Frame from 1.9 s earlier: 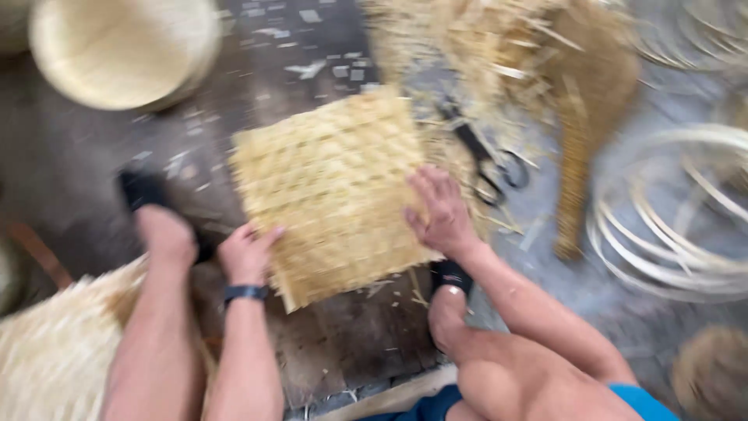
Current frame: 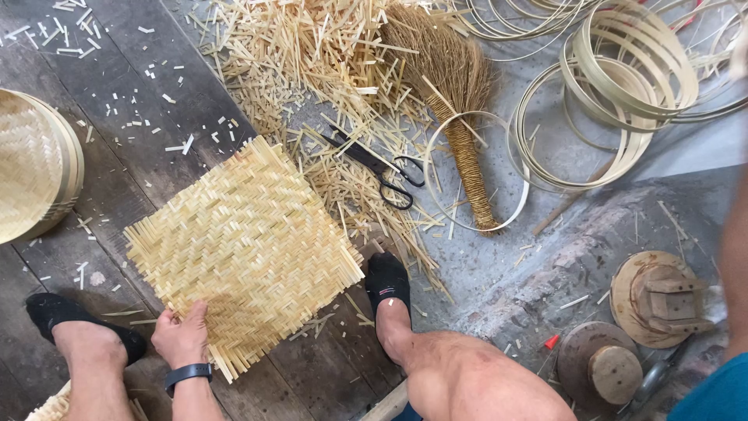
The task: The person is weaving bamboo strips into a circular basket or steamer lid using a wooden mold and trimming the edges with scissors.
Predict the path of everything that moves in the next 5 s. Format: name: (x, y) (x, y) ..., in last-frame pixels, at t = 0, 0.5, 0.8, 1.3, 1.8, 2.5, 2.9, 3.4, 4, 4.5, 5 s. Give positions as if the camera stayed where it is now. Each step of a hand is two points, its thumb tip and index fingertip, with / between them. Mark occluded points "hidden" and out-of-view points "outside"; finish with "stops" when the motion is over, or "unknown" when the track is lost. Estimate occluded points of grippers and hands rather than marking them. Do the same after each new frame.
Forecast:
thin bamboo hoop: hidden (610, 95) (528, 58) (224, 178) (317, 287) (326, 310) (182, 227) (191, 258) (235, 259) (234, 241) (254, 249)
left hand: (204, 303)/(175, 310) (196, 309)/(175, 317) (192, 295)/(110, 309) (73, 257)/(112, 232) (184, 282)/(220, 268) (115, 293)/(193, 327) (39, 327)/(98, 309) (30, 309)/(70, 325) (85, 288)/(121, 298) (144, 310)/(156, 298) (186, 304)/(178, 299)
right hand: (650, 110)/(692, 69) (572, 154)/(578, 157) (525, 168)/(511, 168) (372, 221)/(342, 177) (232, 221)/(255, 196) (207, 297)/(239, 263) (266, 129)/(245, 157) (270, 157)/(261, 197) (289, 155)/(291, 185) (300, 201)/(295, 187) (313, 215)/(315, 204)

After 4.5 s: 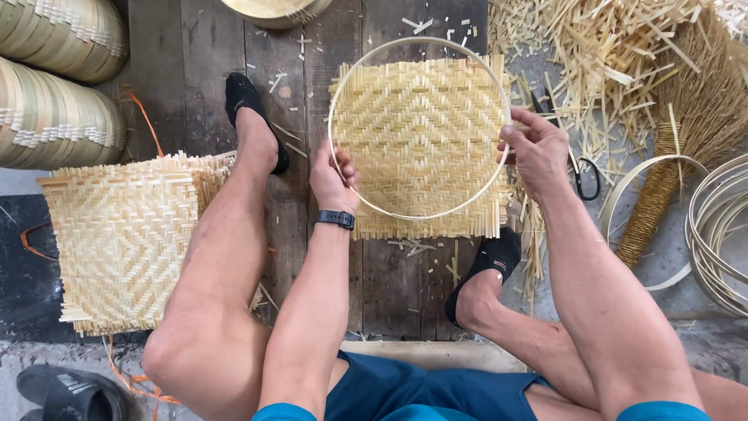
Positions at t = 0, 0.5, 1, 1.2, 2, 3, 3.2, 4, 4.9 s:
woven bamboo mat: (421, 147) (421, 147) (421, 147) (421, 147) (435, 130) (426, 144) (424, 146) (414, 143) (414, 143)
thin bamboo hoop: (420, 129) (417, 147) (422, 148) (420, 150) (434, 144) (426, 145) (423, 147) (414, 147) (414, 147)
left hand: (324, 140)/(335, 137) (341, 156)/(337, 149) (347, 159)/(344, 151) (346, 160)/(343, 153) (431, 73)/(430, 65) (423, 69)/(418, 85) (418, 72)/(410, 89) (340, 86)/(338, 118) (294, 100)/(303, 111)
right hand: (506, 128)/(508, 112) (490, 149)/(498, 141) (494, 151)/(503, 144) (494, 150)/(503, 143) (395, 224)/(398, 174) (475, 89)/(475, 112) (479, 85)/(476, 117) (515, 104)/(515, 118) unknown

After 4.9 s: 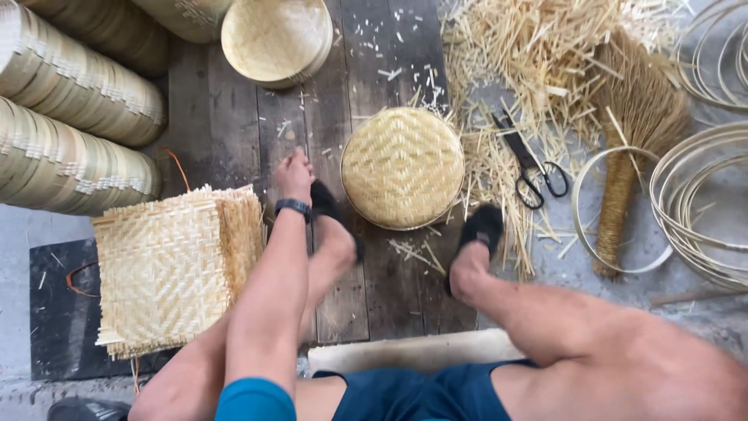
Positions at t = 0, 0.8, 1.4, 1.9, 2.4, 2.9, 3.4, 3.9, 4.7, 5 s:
woven bamboo mat: (402, 167) (406, 182) (407, 199) (407, 190) stops
thin bamboo hoop: (402, 171) (406, 181) (407, 198) (407, 188) stops
round wooden mold: hidden (406, 178) (407, 197) (407, 188) stops
black scissors: (526, 161) (526, 161) (520, 179) (511, 202) (497, 187) (487, 175) (473, 171) (476, 165) (494, 172) (475, 161)
left hand: (298, 145)/(307, 154) (288, 166)/(320, 155) (415, 151)/(362, 171) (448, 188)/(420, 151) (448, 192)/(422, 150) (446, 212)/(442, 161) (434, 226)/(451, 179) (456, 196)/(417, 166) (428, 229)/(429, 184) (418, 235)/(426, 189)

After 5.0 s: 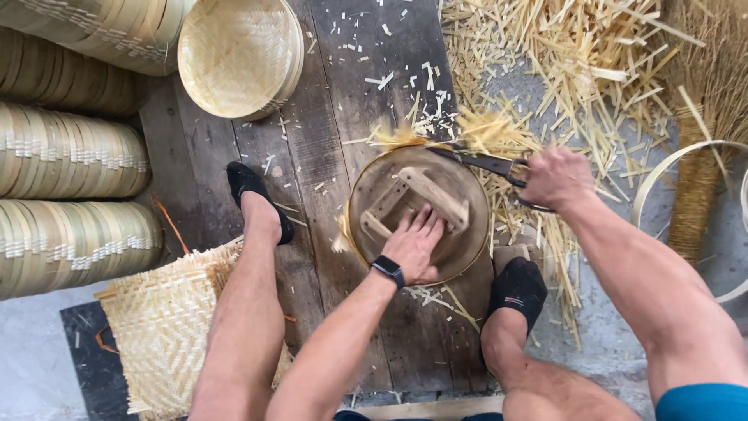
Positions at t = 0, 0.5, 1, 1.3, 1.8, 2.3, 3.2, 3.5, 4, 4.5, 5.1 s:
black scissors: (500, 167) (501, 175) (504, 176) (505, 181) (515, 207) (508, 186) (495, 185) (511, 190) (504, 187) (511, 178) (481, 170)
left hand: (434, 267)/(439, 213) (469, 223)/(415, 182) (462, 246)/(431, 186) (461, 255)/(440, 191) (459, 254)/(437, 191) (451, 262)/(443, 197) (447, 265)/(445, 202) (431, 273)/(452, 215) (467, 227)/(411, 195) (460, 245)/(423, 194) (447, 264)/(436, 204)
right hand: (527, 178)/(545, 173) (531, 183)/(543, 179) (530, 188)/(548, 180) (519, 202)/(549, 181) (536, 227)/(554, 232) (526, 201)/(549, 197) (512, 195)/(544, 196) (535, 203)/(555, 196) (515, 201)/(546, 187) (528, 187)/(547, 174) (503, 184)/(531, 164)

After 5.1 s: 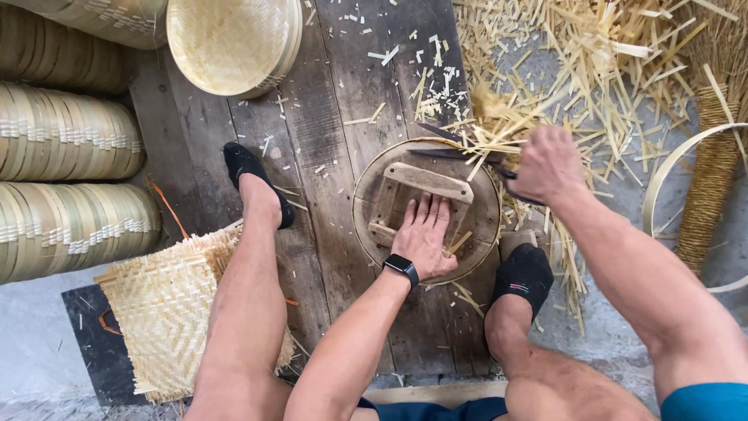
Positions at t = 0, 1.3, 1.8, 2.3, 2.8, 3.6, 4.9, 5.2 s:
woven bamboo mat: (427, 212) (427, 226) (426, 224) (429, 221) (442, 220) (442, 220) (444, 238) (438, 241)
thin bamboo hoop: (427, 212) (427, 226) (426, 224) (429, 221) (442, 220) (442, 220) (444, 238) (438, 241)
round wooden mold: (427, 212) (427, 226) (426, 224) (429, 221) (448, 219) (448, 219) (440, 240) (439, 238)
black scissors: (489, 158) (484, 163) (593, 181) (637, 71) (592, 177) (660, 176) (574, 188) (574, 188)
left hand: (452, 257)/(442, 195) (411, 263)/(450, 236) (407, 284)/(451, 236) (418, 275)/(447, 234) (552, 195)/(542, 165) unknown
right hand: (511, 173)/(541, 152) (510, 173)/(536, 166) (599, 203)/(620, 207) (618, 86)/(640, 111) (613, 228)/(551, 219) (625, 224)/(610, 223) (504, 242)/(511, 233) (506, 244)/(514, 231)

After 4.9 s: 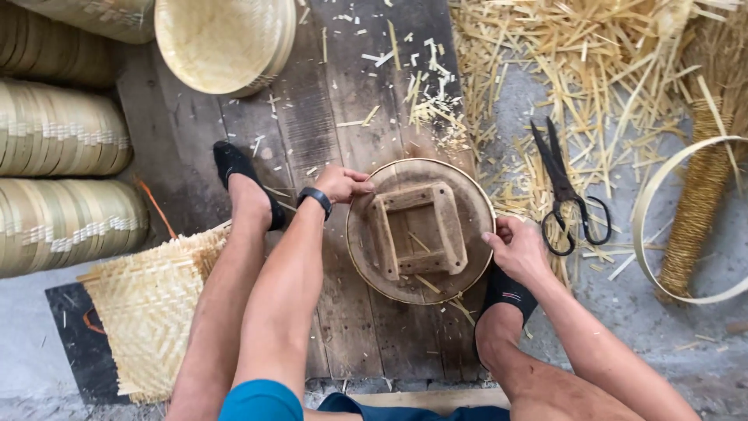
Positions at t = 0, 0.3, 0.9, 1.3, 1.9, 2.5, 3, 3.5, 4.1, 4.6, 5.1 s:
woven bamboo mat: (421, 232) (415, 233) (404, 189) (407, 184) (377, 174) (309, 119) (392, 158) (403, 117) outside outside outside
thin bamboo hoop: (421, 232) (415, 233) (404, 189) (407, 184) (378, 177) (309, 119) (392, 158) (403, 117) outside outside outside
round wooden mold: (421, 232) (420, 230) (415, 183) (417, 179) (419, 181) (469, 198) (446, 187) (426, 178) stops
left hand: (371, 184)/(369, 178) (368, 187)/(361, 182) (361, 221)/(358, 223) (385, 239)/(380, 241) (383, 221)/(358, 202) (202, 120)/(226, 118) (318, 113)/(316, 112) (392, 208)/(411, 190) (237, 70)/(244, 53) (243, 68)/(247, 55) (251, 61)/(240, 29)
right hand: (485, 234)/(493, 224) (486, 235)/(495, 222) (482, 201)/(489, 188) (484, 208)/(488, 209) (455, 148)/(417, 139) (503, 182)/(470, 175) (482, 236)/(475, 236) (472, 244)/(473, 244) (488, 255)/(489, 253) (492, 252)/(493, 249) (489, 248)/(492, 247)

